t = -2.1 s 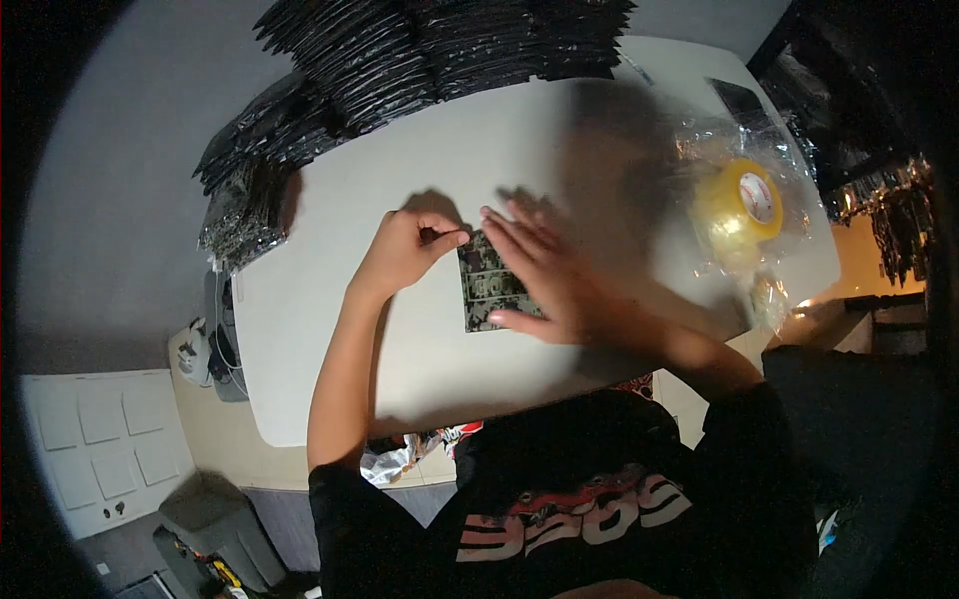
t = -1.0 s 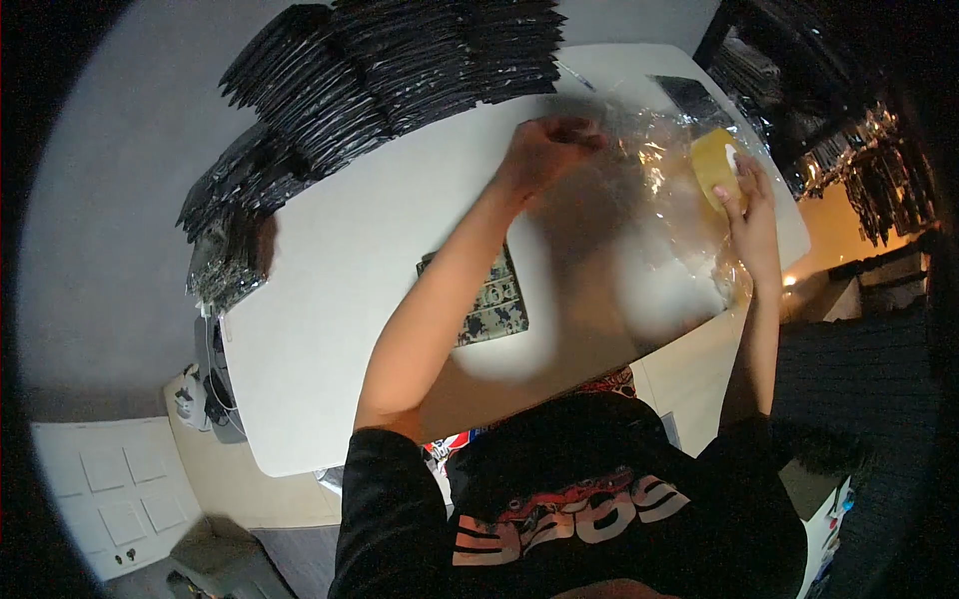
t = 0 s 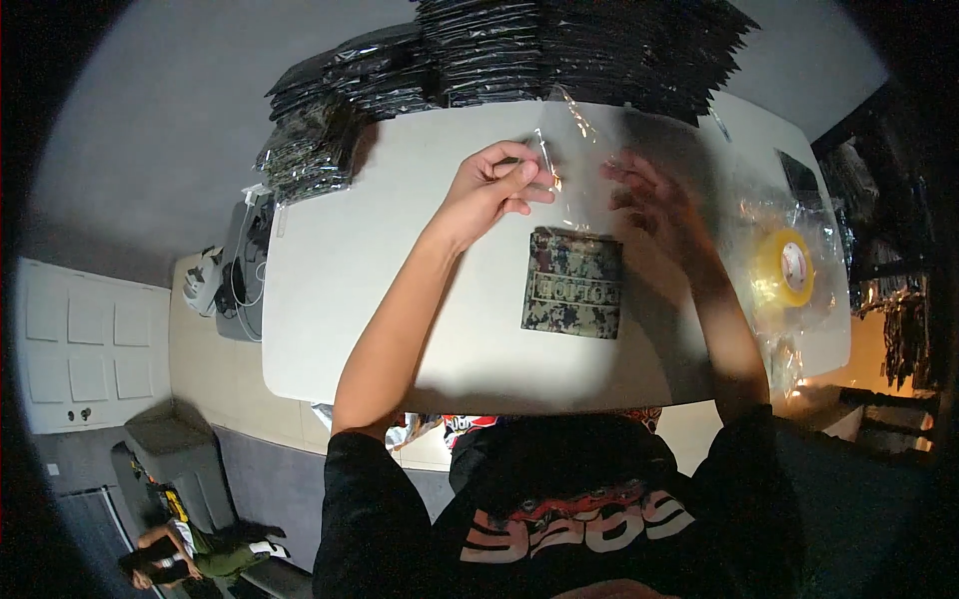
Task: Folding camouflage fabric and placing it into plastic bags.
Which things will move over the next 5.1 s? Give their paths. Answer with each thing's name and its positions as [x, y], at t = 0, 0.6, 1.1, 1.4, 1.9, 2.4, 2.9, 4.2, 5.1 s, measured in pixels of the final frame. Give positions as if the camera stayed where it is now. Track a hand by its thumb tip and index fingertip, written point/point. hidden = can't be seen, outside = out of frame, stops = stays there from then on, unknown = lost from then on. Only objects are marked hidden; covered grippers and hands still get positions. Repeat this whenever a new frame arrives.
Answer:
folded camouflage fabric: [572, 283] [572, 283] [567, 288] [579, 325] [585, 331] stops
clear plastic bag: [577, 162] [571, 165] [547, 152] [568, 178] [589, 218] [588, 208] [596, 211] [605, 219] [588, 210]
left hand: [529, 164]/[535, 161] [489, 175]/[510, 165] [498, 156]/[490, 136] [524, 182]/[510, 156] [562, 210]/[561, 191] [552, 196]/[550, 189] [548, 203]/[545, 196] [567, 218]/[575, 201] [549, 233]/[559, 222]
right hand: [632, 176]/[623, 155] [645, 181]/[641, 146] [567, 268]/[566, 235] [573, 291]/[569, 268] [598, 212]/[580, 189] [596, 199]/[571, 182] stops

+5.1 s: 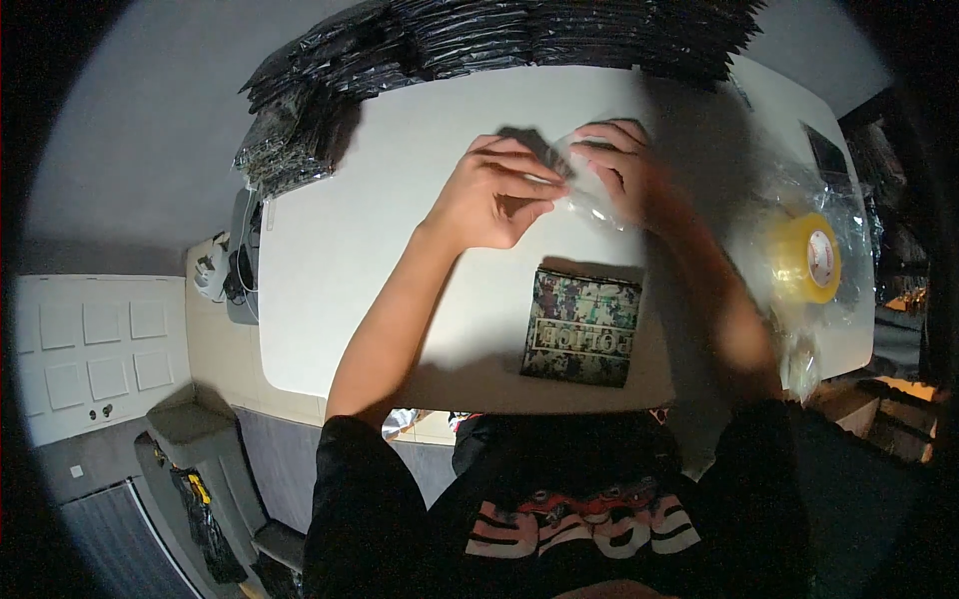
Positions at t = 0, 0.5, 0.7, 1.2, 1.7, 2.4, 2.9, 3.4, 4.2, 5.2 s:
folded camouflage fabric: [581, 328] [581, 328] [581, 328] [581, 328] [581, 328] [581, 328] [577, 326] [576, 315] [532, 311] [537, 298]
clear plastic bag: [590, 187] [606, 197] [603, 198] [590, 177] [557, 133] [525, 131] [462, 130] [479, 142] stops
left hand: [546, 215]/[556, 202] [584, 221]/[599, 214] [579, 224]/[591, 218] [567, 203]/[574, 195] [470, 113]/[478, 109] [510, 183]/[518, 157] [549, 196]/[537, 164] [570, 285]/[567, 261] [495, 367]/[498, 330] [497, 319]/[502, 297]
right hand: [596, 167]/[577, 149] [592, 177]/[580, 145] [594, 174]/[581, 144] [599, 155]/[584, 134] [628, 136]/[603, 120] [546, 103]/[534, 73] [608, 322]/[620, 318] [555, 380]/[578, 352] [563, 374]/[563, 341] [571, 303]/[573, 286]

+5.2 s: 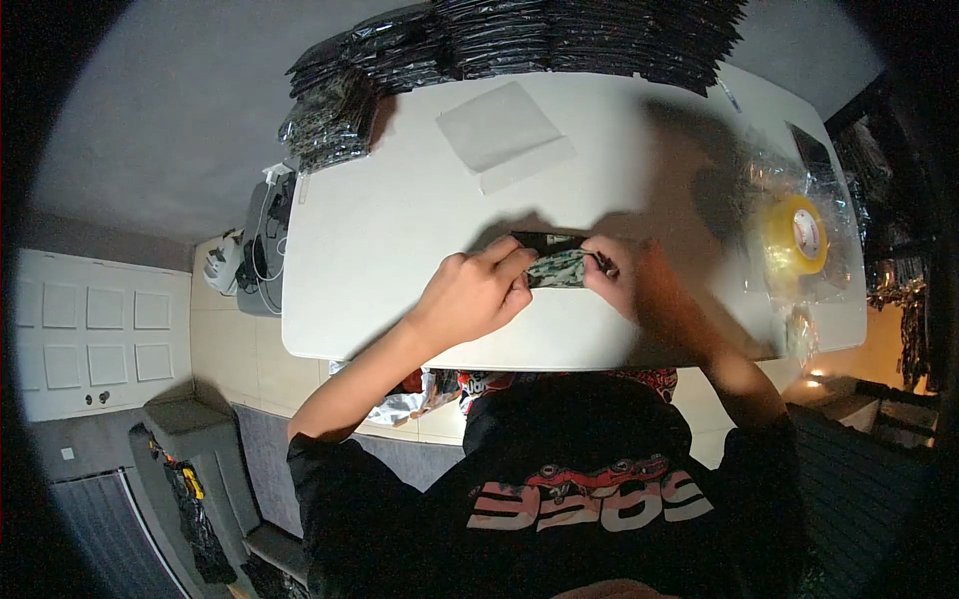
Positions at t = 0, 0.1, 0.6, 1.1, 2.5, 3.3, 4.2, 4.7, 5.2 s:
folded camouflage fabric: [554, 267] [554, 263] [550, 257] [549, 254] [589, 242] [611, 205] [598, 203] [585, 210] [578, 222]
clear plastic bag: [503, 135] [503, 135] [503, 135] [503, 135] [503, 135] [501, 132] [535, 150] [527, 163] [527, 154]
left hand: [519, 282]/[524, 264] [522, 271]/[525, 251] [539, 254]/[525, 236] [537, 247]/[509, 225] [593, 244]/[593, 229] [494, 187]/[507, 153] [533, 178]/[545, 163] [526, 162]/[534, 146] [558, 177]/[570, 158]
right hand: [585, 271]/[586, 257] [585, 261]/[584, 246] [584, 254]/[586, 243] [568, 264]/[585, 235] [586, 262]/[601, 236] [602, 211]/[606, 182] [600, 166]/[583, 185] [582, 188]/[581, 210] [568, 202]/[575, 208]

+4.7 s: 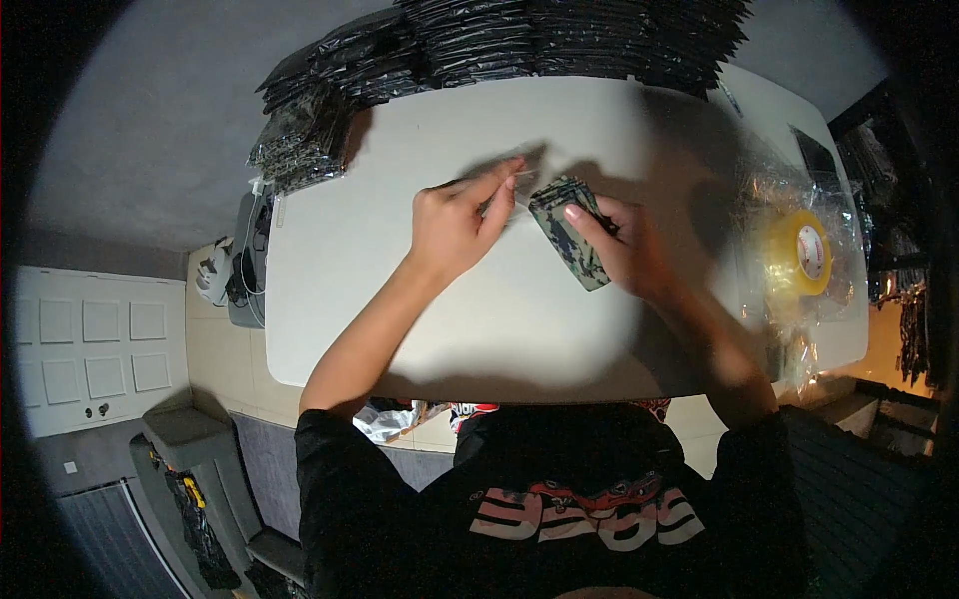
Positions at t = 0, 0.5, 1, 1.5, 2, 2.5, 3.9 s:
folded camouflage fabric: [572, 232] [566, 245] [581, 252] [572, 221] [570, 235] [554, 232] [566, 206]
clear plastic bag: [509, 183] [508, 175] [529, 158] [525, 162] [521, 160] [523, 156] [552, 147]
left hand: [508, 183]/[517, 164] [542, 201]/[555, 179] [564, 236]/[586, 213] [575, 257]/[599, 235] [584, 266]/[614, 253] [585, 253]/[589, 170] [579, 200]/[566, 180]
right hand: [569, 210]/[569, 232] [554, 224]/[562, 228] [578, 206]/[568, 219] [571, 237]/[574, 218] [567, 212]/[562, 216] [561, 240]/[556, 218] [565, 218]/[577, 203]

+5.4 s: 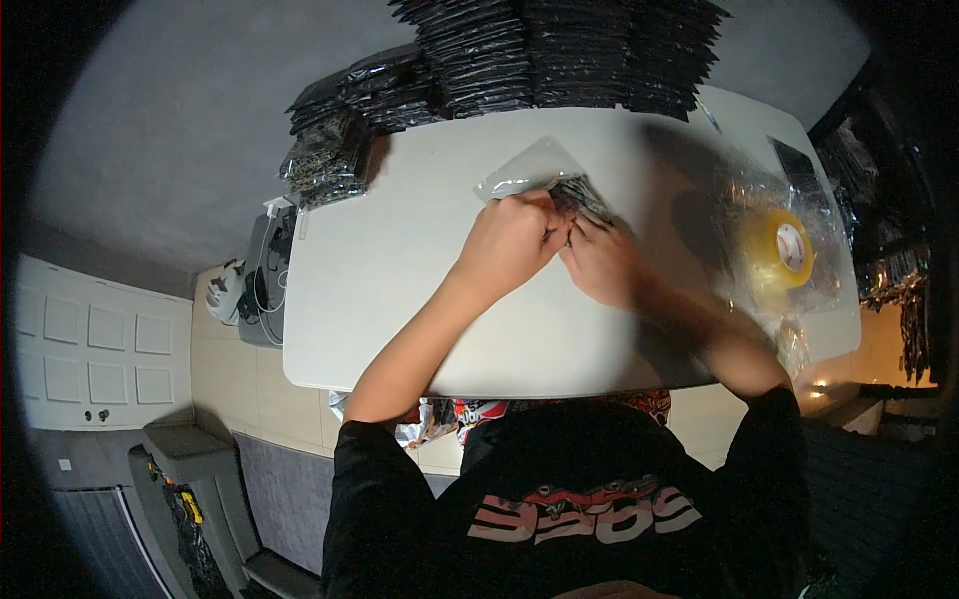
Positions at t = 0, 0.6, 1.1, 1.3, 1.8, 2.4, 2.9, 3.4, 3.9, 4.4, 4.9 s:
folded camouflage fabric: [569, 202] [524, 205] [510, 228] [504, 230] [497, 228] [506, 228] [506, 229] [508, 230] [507, 228] [502, 233] [500, 233]
clear plastic bag: [536, 177] [512, 192] [509, 219] [507, 222] [500, 225] [507, 226] [508, 227] [509, 228] [509, 227] [503, 231] [502, 232]
left hand: [565, 229]/[565, 221] [564, 244]/[556, 244] [479, 165]/[468, 169] [494, 173]/[487, 172] [497, 178]/[493, 180] [483, 179]/[485, 179] [487, 187]/[484, 189] [489, 185]/[486, 186] [492, 191]/[489, 189] [483, 196]/[500, 185] [485, 194]/[503, 182]
right hand: [557, 254]/[563, 225] [535, 259]/[515, 223] [525, 276]/[489, 243] [518, 278]/[480, 246] [508, 279]/[468, 239] [507, 276]/[483, 214] [506, 277]/[485, 218] [508, 278]/[488, 220] [508, 280]/[485, 222] [507, 282]/[482, 228] [505, 280]/[471, 230]

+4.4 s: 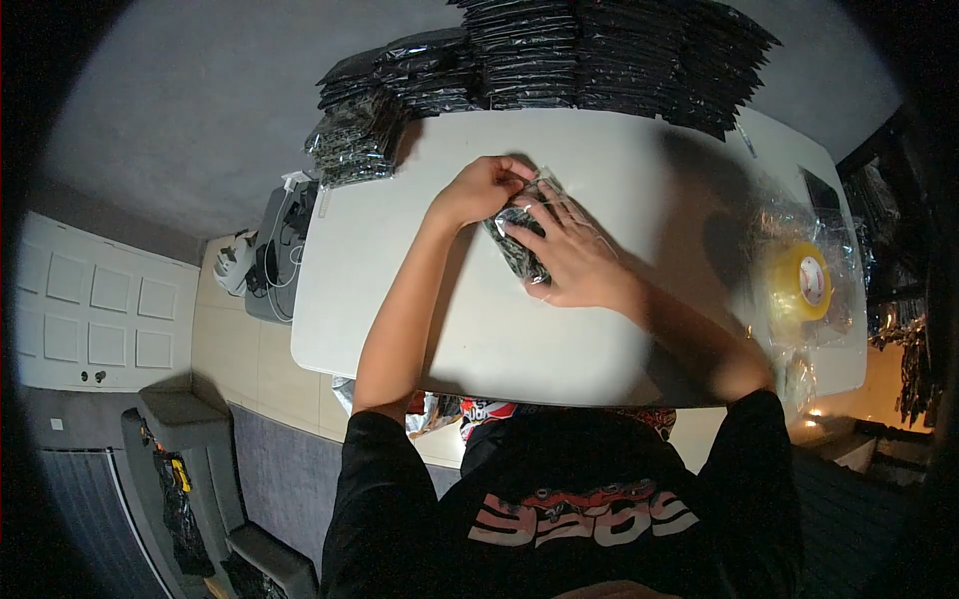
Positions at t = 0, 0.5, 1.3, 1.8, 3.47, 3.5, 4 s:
left hand: [514, 192]/[532, 183] [516, 190]/[536, 180] [493, 195]/[486, 199] [492, 191]/[493, 189] [471, 192]/[463, 194] [479, 180]/[475, 179] [540, 183]/[543, 169]
right hand: [531, 283]/[511, 225] [529, 281]/[500, 226] [525, 278]/[502, 225] [523, 279]/[505, 233] [567, 320]/[570, 288] [577, 310]/[580, 286] [585, 249]/[594, 271]

